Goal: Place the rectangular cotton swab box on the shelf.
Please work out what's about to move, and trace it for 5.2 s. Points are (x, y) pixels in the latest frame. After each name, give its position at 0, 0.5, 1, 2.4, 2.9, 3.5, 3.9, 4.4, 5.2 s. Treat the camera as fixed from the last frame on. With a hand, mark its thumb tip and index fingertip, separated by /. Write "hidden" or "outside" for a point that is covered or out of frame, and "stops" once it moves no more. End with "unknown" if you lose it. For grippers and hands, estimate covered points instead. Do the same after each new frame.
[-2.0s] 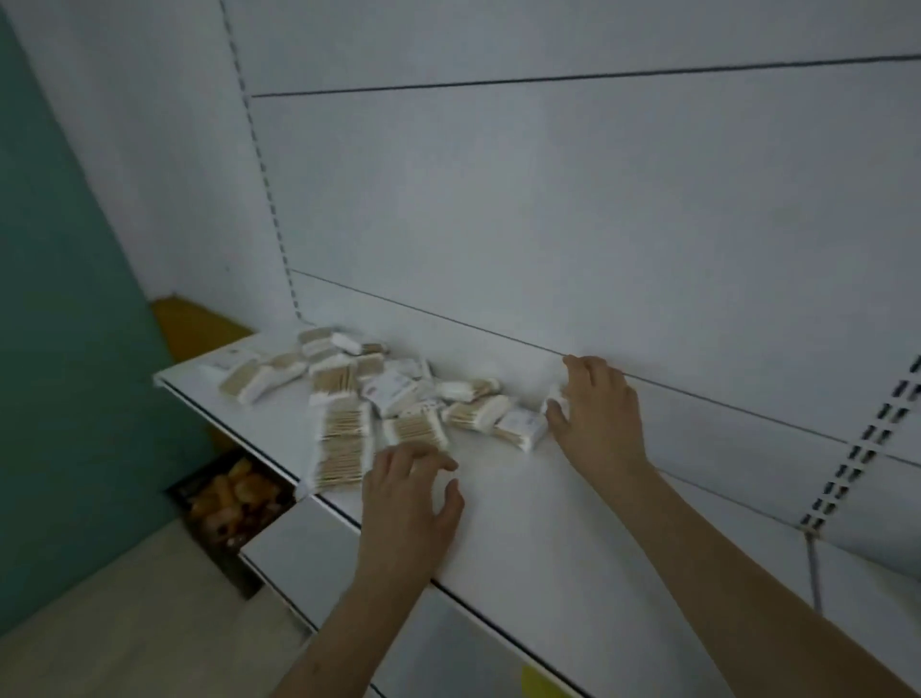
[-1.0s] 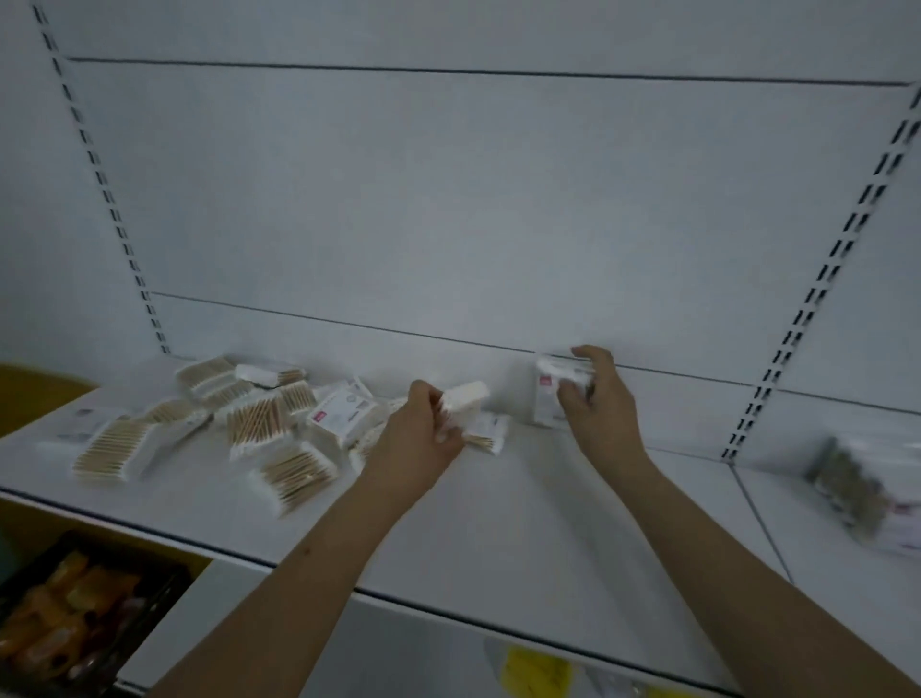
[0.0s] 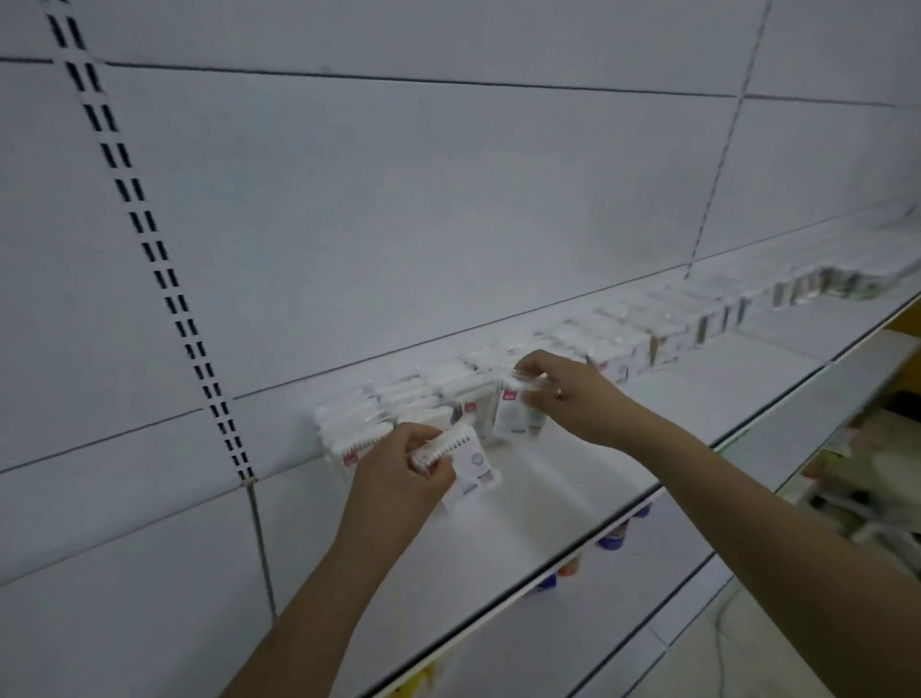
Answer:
cotton swab pack: (459, 463) (502, 419) (505, 414) hidden hidden hidden hidden hidden hidden
cotton swab pack: (518, 407) (542, 407) (544, 402) hidden hidden hidden hidden hidden hidden
cotton swab pack: hidden hidden hidden outside hidden (188, 592) (376, 459) (380, 463) hidden
cotton swab pack: hidden hidden hidden outside outside (343, 501) (442, 447) (435, 448) hidden
left hand: (447, 460)/(445, 440) (497, 448)/(481, 404) (506, 435)/(474, 386) outside unknown
right hand: (525, 391)/(517, 373) (539, 418)/(522, 372) (529, 395)/(517, 345) outside outside (331, 494)/(332, 488) (443, 431)/(440, 413) (429, 453)/(426, 397) outside

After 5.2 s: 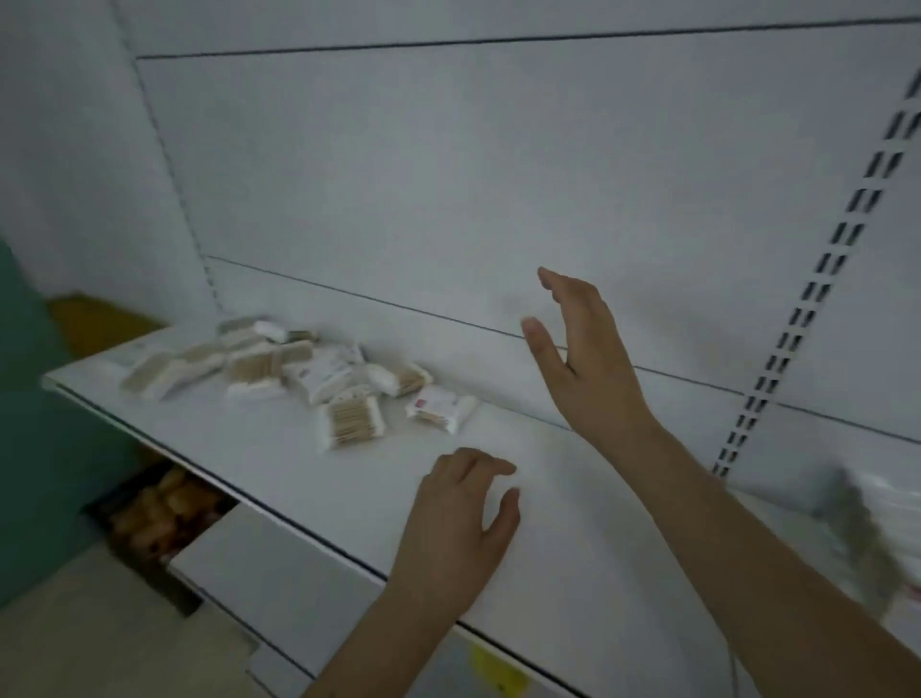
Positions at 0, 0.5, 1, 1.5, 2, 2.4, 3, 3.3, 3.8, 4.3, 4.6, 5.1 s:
cotton swab pack: (351, 422) (356, 419) (354, 431) (364, 409) (659, 417) (701, 454) (690, 454) (691, 454) (691, 449) (690, 443) stops
cotton swab pack: (440, 409) (428, 407) (427, 389) (471, 404) (764, 441) (771, 485) (770, 479) (772, 481) hidden hidden hidden (775, 474)
cotton swab pack: (325, 374) (325, 374) (325, 374) (325, 374) (325, 374) (325, 374) (325, 374) (325, 374) (325, 374) (322, 376) (333, 383) (372, 400)
cotton swab pack: (397, 379) (397, 379) (397, 379) (397, 379) (397, 379) (397, 379) (397, 379) (397, 379) (397, 379) (387, 387) (401, 374) (472, 388)
left hand: (516, 490)/(516, 470) (341, 445)/(344, 410) (340, 417)/(320, 431) (354, 406)/(352, 367) (657, 415)/(662, 383) (691, 450)/(686, 415) (683, 446)/(667, 414) (688, 446)/(654, 405) (491, 455)/(487, 432) (309, 400)/(295, 373) (329, 396)/(300, 361) (382, 424)/(363, 365)
right hand: (531, 316)/(543, 274) (402, 420)/(420, 391) (417, 393)/(421, 354) (438, 384)/(451, 363) (768, 436)/(783, 409) (790, 464)/(789, 439) (816, 461)/(810, 445) (787, 444)/(800, 424) (516, 275)/(527, 259) (375, 403)/(385, 379) (389, 392)/(398, 367) (472, 379)/(481, 346)

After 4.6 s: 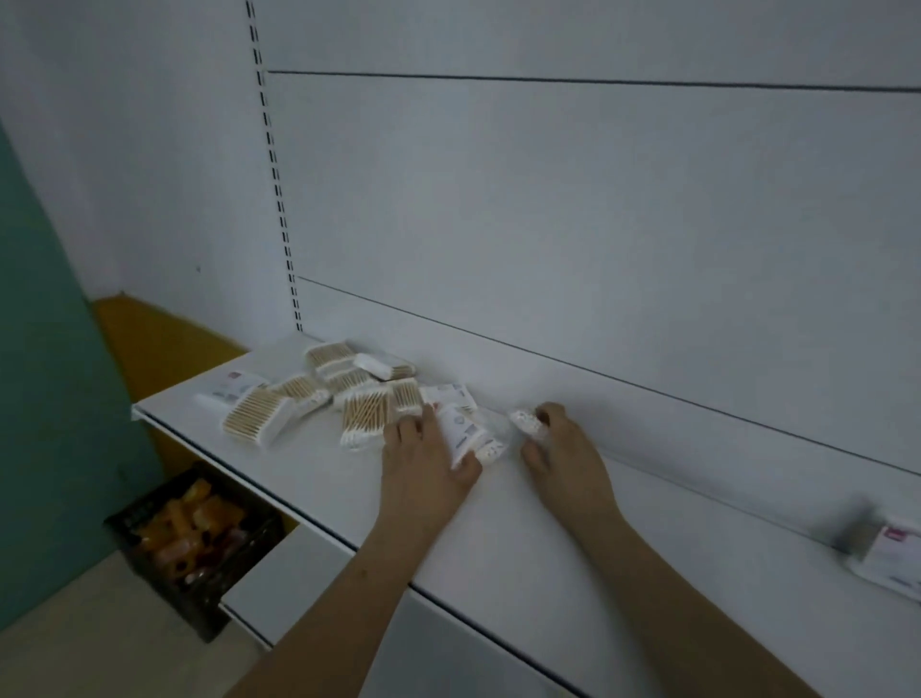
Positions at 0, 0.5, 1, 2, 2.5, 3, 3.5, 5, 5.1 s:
cotton swab pack: (458, 430) (531, 464) (825, 581) (884, 566) (896, 571) (912, 573) stops
cotton swab pack: (530, 425) (633, 455) outside outside outside outside hidden outside outside
cotton swab pack: (366, 414) (366, 414) (366, 414) (366, 414) (366, 414) (366, 414) (366, 414) (485, 432) (553, 455)
cotton swab pack: (489, 449) (489, 449) (489, 449) (489, 449) (489, 449) (489, 449) (489, 449) (593, 533) (669, 554)
left hand: (472, 452)/(428, 406) (562, 501)/(523, 425) (823, 593)/(835, 563) (883, 568)/(876, 534) (892, 575)/(873, 529) (912, 598)/(866, 533) (519, 514)/(522, 495) (482, 436)/(474, 414) (549, 455)/(541, 441)
right hand: (530, 449)/(536, 420) (654, 452)/(659, 414) outside outside outside outside (563, 402)/(583, 343) (590, 529)/(603, 505) (672, 557)/(701, 543)

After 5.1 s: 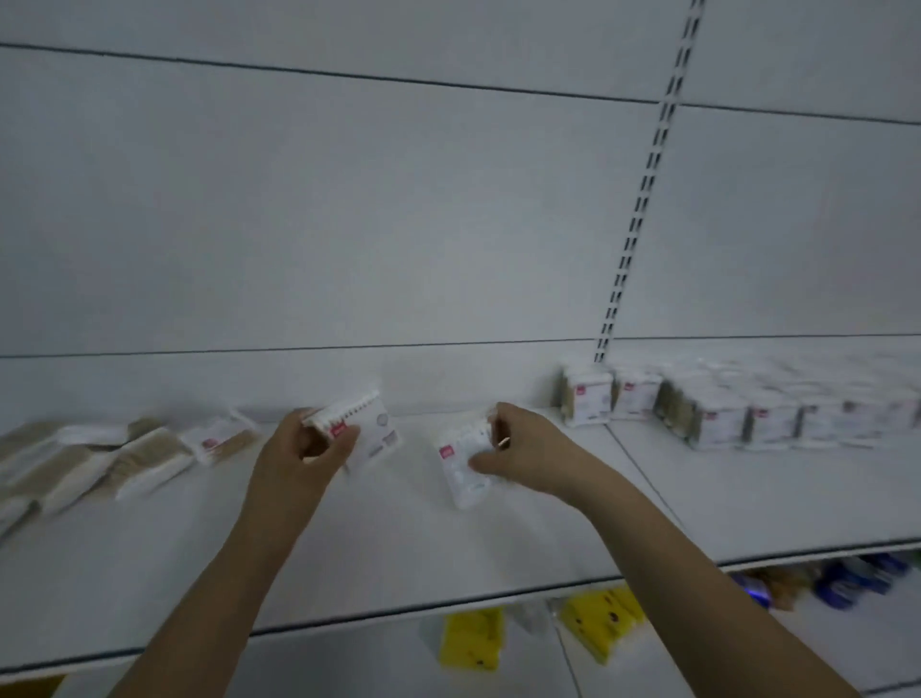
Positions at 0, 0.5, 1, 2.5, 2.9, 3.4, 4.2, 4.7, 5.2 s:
cotton swab pack: (357, 430) (615, 395) (616, 404) hidden hidden hidden (603, 397) hidden hidden
cotton swab pack: (469, 461) (681, 394) (658, 407) hidden hidden hidden (655, 392) hidden hidden
cotton swab pack: hidden hidden hidden outside outside (29, 485) (560, 423) (616, 417) (616, 416)
cotton swab pack: (1, 508) (1, 508) (1, 508) (1, 508) outside (166, 474) (646, 444) (660, 422) (662, 416)
left hand: (353, 431)/(342, 423) (597, 393)/(582, 382) (593, 412)/(579, 392) outside outside (26, 460)/(84, 434) (560, 417)/(558, 399) (610, 421)/(608, 394) (615, 413)/(604, 383)
right hand: (471, 460)/(485, 440) (677, 391)/(681, 372) (661, 400)/(663, 384) (39, 547)/(57, 472) (2, 540)/(11, 509) (154, 460)/(175, 448) (656, 433)/(661, 410) (677, 413)/(675, 389) (664, 413)/(683, 377)

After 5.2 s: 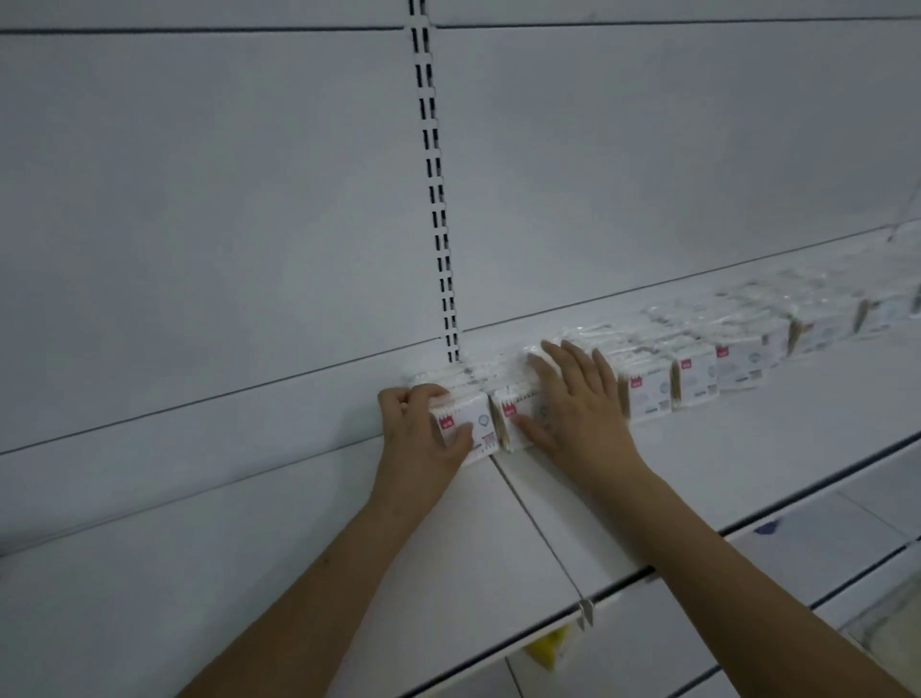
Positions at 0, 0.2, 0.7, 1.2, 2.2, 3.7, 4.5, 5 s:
cotton swab pack: hidden hidden hidden outside outside (476, 434) hidden hidden
cotton swab pack: outside outside outside outside outside (533, 427) hidden hidden
left hand: (463, 426)/(444, 392) (367, 395)/(353, 372) outside outside outside (473, 435)/(462, 405) outside outside
right hand: (517, 412)/(535, 361) (412, 400)/(433, 337) outside outside outside (548, 412)/(529, 390) outside/(25, 459) outside

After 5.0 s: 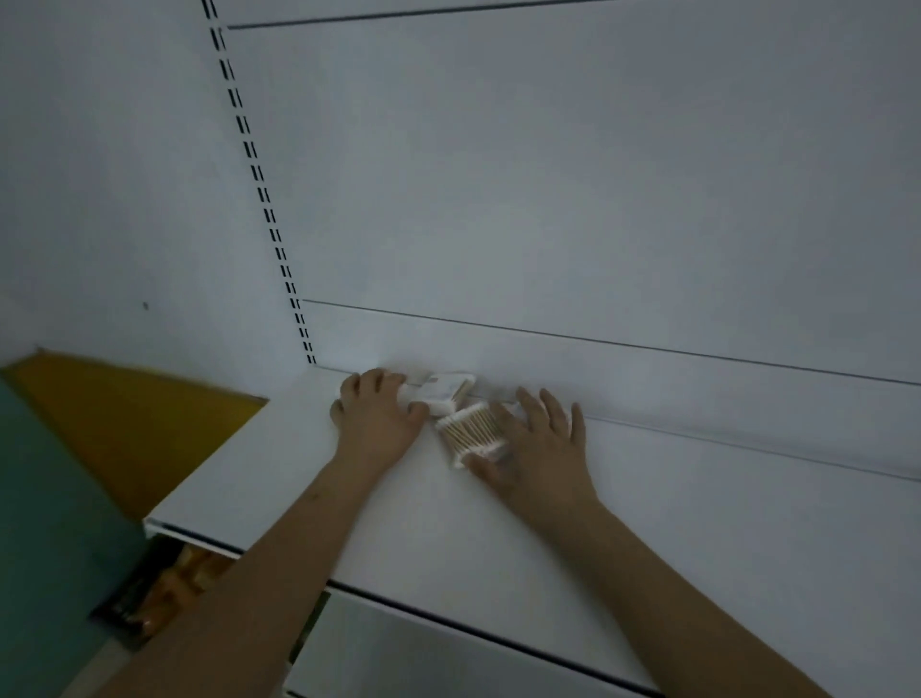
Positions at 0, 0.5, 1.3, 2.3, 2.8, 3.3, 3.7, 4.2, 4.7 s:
cotton swab pack: (377, 386) (386, 377) (519, 352) (837, 451) (865, 455) stops
cotton swab pack: (472, 432) (457, 438) (610, 452) outside outside stops
cotton swab pack: (439, 390) (439, 390) (439, 390) (439, 390) (439, 390) (446, 396) (445, 390) (446, 389) (546, 411)
cotton swab pack: (537, 418) (537, 418) (537, 418) (537, 418) (537, 418) (526, 416) (528, 423) (579, 386) (670, 398)
left hand: (423, 401)/(404, 377) (400, 384)/(373, 360) (504, 347)/(509, 357) (851, 451)/(844, 431) (802, 466)/(776, 429) (452, 407)/(439, 402) (454, 398)/(426, 385) (450, 397)/(440, 378) (558, 400)/(557, 389)
right hand: (466, 455)/(494, 409) (476, 454)/(471, 428) (625, 408)/(626, 420) outside outside/(919, 336) (528, 402)/(547, 400) (513, 448)/(533, 403) (565, 349)/(554, 364) (685, 388)/(669, 378)

